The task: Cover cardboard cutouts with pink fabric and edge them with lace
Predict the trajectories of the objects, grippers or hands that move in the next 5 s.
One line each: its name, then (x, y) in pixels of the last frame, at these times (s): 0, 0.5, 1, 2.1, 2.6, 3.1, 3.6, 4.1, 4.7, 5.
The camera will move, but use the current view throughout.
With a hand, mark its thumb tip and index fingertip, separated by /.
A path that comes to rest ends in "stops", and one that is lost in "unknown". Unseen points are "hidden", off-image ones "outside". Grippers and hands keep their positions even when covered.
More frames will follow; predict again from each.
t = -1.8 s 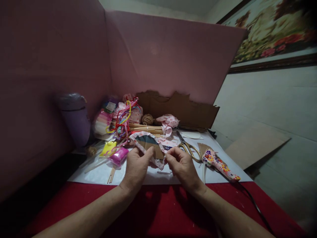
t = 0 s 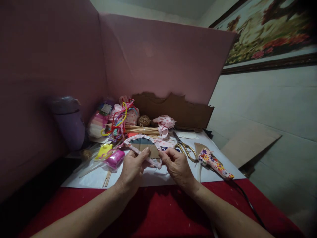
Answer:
floral hot glue gun: (212, 162) (212, 162) (212, 162) (209, 158) (218, 155) (227, 148) (188, 165) (186, 163) stops
left hand: (153, 148)/(147, 150) (152, 149)/(150, 151) (154, 155)/(156, 157) (154, 155)/(154, 155) (154, 155)/(154, 158) (155, 155)/(158, 156) (156, 156)/(159, 162) (156, 157)/(162, 171) stops
right hand: (160, 151)/(162, 162) (160, 154)/(162, 159) (162, 154)/(162, 160) (212, 168)/(212, 161) (216, 162)/(217, 154) (217, 149)/(219, 158) (183, 174)/(188, 187) (179, 172)/(193, 187) (180, 173)/(186, 186) (179, 171)/(191, 186)

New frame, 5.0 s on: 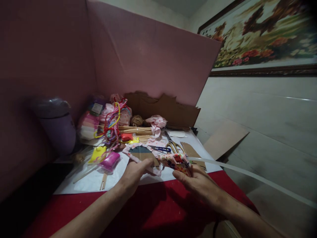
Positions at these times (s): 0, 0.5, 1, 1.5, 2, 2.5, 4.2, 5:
fabric-edged cardboard fan with dark patch: (142, 155) (142, 155) (143, 156) (142, 156) (142, 155) (142, 156) (142, 155) (150, 159)
floral hot glue gun: (178, 162) (178, 163) (180, 166) (178, 163) (180, 165) (178, 163) (198, 144) (200, 157)
left hand: (153, 160)/(157, 170) (153, 160)/(156, 170) (153, 160)/(155, 167) (153, 160)/(155, 168) (153, 160)/(153, 166) (154, 161)/(155, 166) (152, 157)/(153, 159) (160, 164)/(157, 172)
right hand: (173, 171)/(183, 182) (175, 172)/(176, 179) (176, 175)/(177, 181) (174, 172)/(174, 176) (176, 175)/(174, 177) (174, 172)/(175, 179) (196, 150)/(196, 152) (167, 151)/(166, 165)

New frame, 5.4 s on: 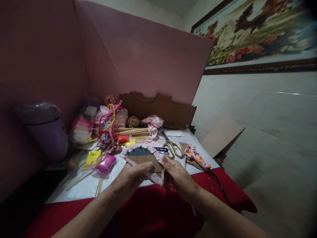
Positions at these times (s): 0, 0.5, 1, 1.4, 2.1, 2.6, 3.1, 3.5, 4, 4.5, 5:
fabric-edged cardboard fan with dark patch: (144, 159) (144, 159) (142, 159) (142, 158) (142, 158) (144, 159) (151, 169) (151, 169) (155, 169) (157, 170) (157, 166)
left hand: (153, 163)/(152, 169) (154, 164)/(153, 170) (153, 162)/(153, 173) (153, 160)/(156, 166) (153, 162)/(157, 174) (155, 164)/(157, 175) (159, 174)/(162, 168) (160, 171)/(161, 163) (147, 155)/(149, 153) (148, 155)/(150, 156) (150, 155)/(153, 158)
right hand: (164, 154)/(158, 172) (163, 156)/(160, 174) (158, 159)/(161, 175) (161, 157)/(161, 175) (158, 156)/(160, 173) (160, 155)/(162, 171) (156, 150)/(160, 162) (158, 151)/(163, 163) (160, 153)/(163, 163) (162, 155)/(163, 164) (163, 151)/(164, 160)

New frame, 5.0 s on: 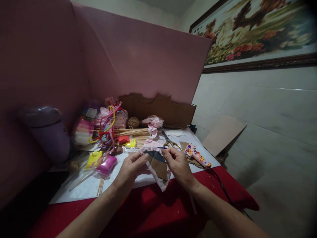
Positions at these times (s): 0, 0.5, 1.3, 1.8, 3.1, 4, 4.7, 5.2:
fabric-edged cardboard fan with dark patch: (157, 166) (148, 161) (135, 161) (136, 152) (163, 137) (166, 135) (158, 142) (157, 143)
blue thread snips: (162, 148) (162, 148) (156, 149) hidden (159, 149) hidden hidden hidden
pink fabric piece: (154, 143) (154, 143) (154, 143) (154, 143) (154, 143) (154, 143) (147, 125) (167, 147)
left hand: (150, 155)/(152, 158) (148, 156)/(143, 160) (138, 151)/(134, 149) (137, 147)/(133, 148) (147, 160)/(148, 158) (149, 143)/(150, 143) (142, 117)/(140, 120) (154, 132)/(151, 139)
right hand: (162, 150)/(164, 159) (165, 129)/(163, 138) (161, 149)/(161, 148) (154, 149)/(153, 154) (174, 133)/(171, 137) (176, 133)/(172, 135) (169, 135)/(166, 136) (169, 138)/(163, 140)

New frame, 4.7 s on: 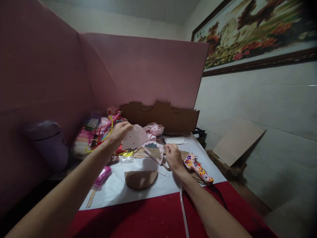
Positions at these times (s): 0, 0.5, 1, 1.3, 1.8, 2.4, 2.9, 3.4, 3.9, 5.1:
fabric-edged cardboard fan with dark patch: (155, 152) (152, 153) (148, 155) (148, 155) (148, 155) (148, 155) hidden hidden hidden hidden
pink fabric piece: (135, 137) (152, 160) (163, 156) (163, 153) (158, 158) (137, 164) (144, 166) (147, 153) (137, 160) (128, 165)
plain brown cardboard fan: (141, 179) (141, 179) (140, 164) (135, 161) (137, 165) (129, 175) (132, 170) (135, 164) (129, 168) (126, 164)
left hand: (134, 127)/(133, 130) (142, 144)/(141, 150) (140, 166)/(142, 168) (133, 155)/(133, 154) (136, 160)/(137, 159) (139, 161)/(142, 160) (145, 180)/(146, 155) (138, 166)/(141, 152) (126, 153)/(132, 151) (126, 154)/(127, 146)
right hand: (164, 144)/(163, 145) (159, 150)/(156, 151) (166, 143)/(166, 145) (166, 144)/(166, 145) (161, 149)/(161, 150) (139, 181)/(134, 165) (148, 165)/(142, 166) (145, 164)/(146, 158) (138, 172)/(140, 172) (145, 163)/(147, 168)

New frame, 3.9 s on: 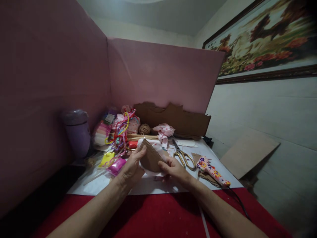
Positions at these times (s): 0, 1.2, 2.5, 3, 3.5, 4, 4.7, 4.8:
pink fabric piece: (158, 152) (149, 154) (150, 155) (149, 155) (152, 155) stops
left hand: (147, 145)/(151, 144) (147, 145)/(147, 139) stops
right hand: (157, 164)/(156, 166) (164, 155)/(164, 162) (160, 161)/(164, 166) (160, 162)/(166, 165) (165, 155)/(166, 165) (159, 165)/(161, 167) stops

